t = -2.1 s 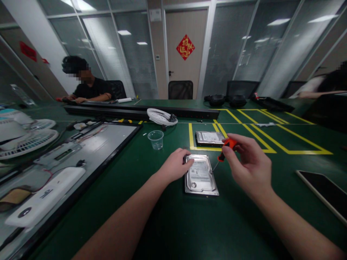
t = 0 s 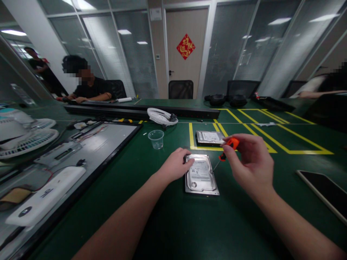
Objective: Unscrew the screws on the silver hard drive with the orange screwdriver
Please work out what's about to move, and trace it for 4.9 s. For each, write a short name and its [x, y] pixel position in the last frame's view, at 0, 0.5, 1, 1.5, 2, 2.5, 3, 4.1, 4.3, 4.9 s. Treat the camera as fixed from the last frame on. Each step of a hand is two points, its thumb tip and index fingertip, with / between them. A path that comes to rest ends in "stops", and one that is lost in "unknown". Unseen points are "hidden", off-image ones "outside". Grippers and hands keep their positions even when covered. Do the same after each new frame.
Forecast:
right hand: [224, 149]/[232, 136] [230, 147]/[229, 134] [225, 148]/[228, 135] [225, 148]/[232, 136] [229, 147]/[231, 137] [225, 148]/[231, 136] [232, 146]/[232, 136] [236, 145]/[231, 135] [237, 145]/[231, 136] [230, 147]/[231, 135]

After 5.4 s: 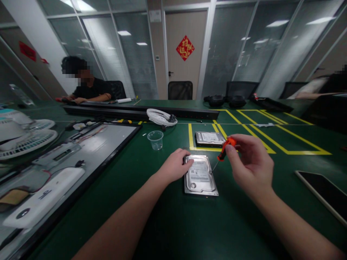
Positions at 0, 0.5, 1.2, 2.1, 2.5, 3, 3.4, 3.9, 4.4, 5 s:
right hand: [226, 148]/[230, 137] [228, 147]/[231, 137] [231, 147]/[229, 135] [224, 149]/[229, 137] [229, 148]/[229, 137] [225, 149]/[228, 137] [233, 147]/[230, 136] [224, 149]/[228, 138] [231, 147]/[229, 136] [226, 149]/[229, 137]

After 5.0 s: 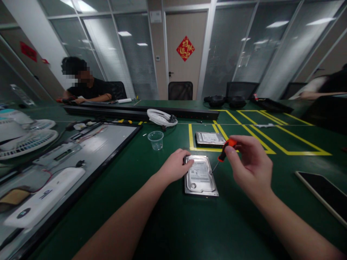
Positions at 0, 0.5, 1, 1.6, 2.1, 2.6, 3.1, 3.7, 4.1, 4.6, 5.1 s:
right hand: [226, 150]/[229, 138] [227, 150]/[230, 138] [230, 148]/[231, 138] [224, 150]/[229, 137] [223, 151]/[227, 138] [221, 153]/[226, 138] [234, 149]/[228, 137] [237, 148]/[230, 139] [225, 150]/[227, 139] [229, 149]/[229, 138] [237, 148]/[228, 138]

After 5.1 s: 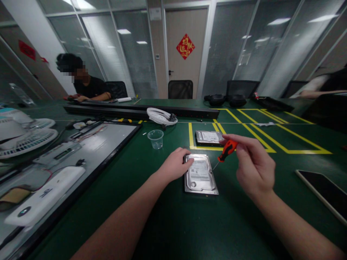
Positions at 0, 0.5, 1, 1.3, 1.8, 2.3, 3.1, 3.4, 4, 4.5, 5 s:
right hand: [238, 146]/[228, 136] [228, 148]/[229, 138] [231, 147]/[230, 137] [228, 148]/[229, 138] [228, 148]/[229, 138] [233, 148]/[229, 137] [232, 147]/[229, 138] [233, 146]/[231, 138] [228, 148]/[228, 138] stops

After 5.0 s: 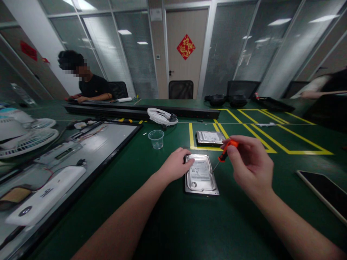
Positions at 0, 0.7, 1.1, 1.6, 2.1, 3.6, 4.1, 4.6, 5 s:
right hand: [228, 149]/[230, 138] [228, 150]/[229, 138] [221, 154]/[226, 139] [227, 150]/[226, 136] [223, 152]/[229, 137] [232, 149]/[229, 133] [235, 147]/[230, 136] [236, 147]/[229, 136] [225, 149]/[234, 137]

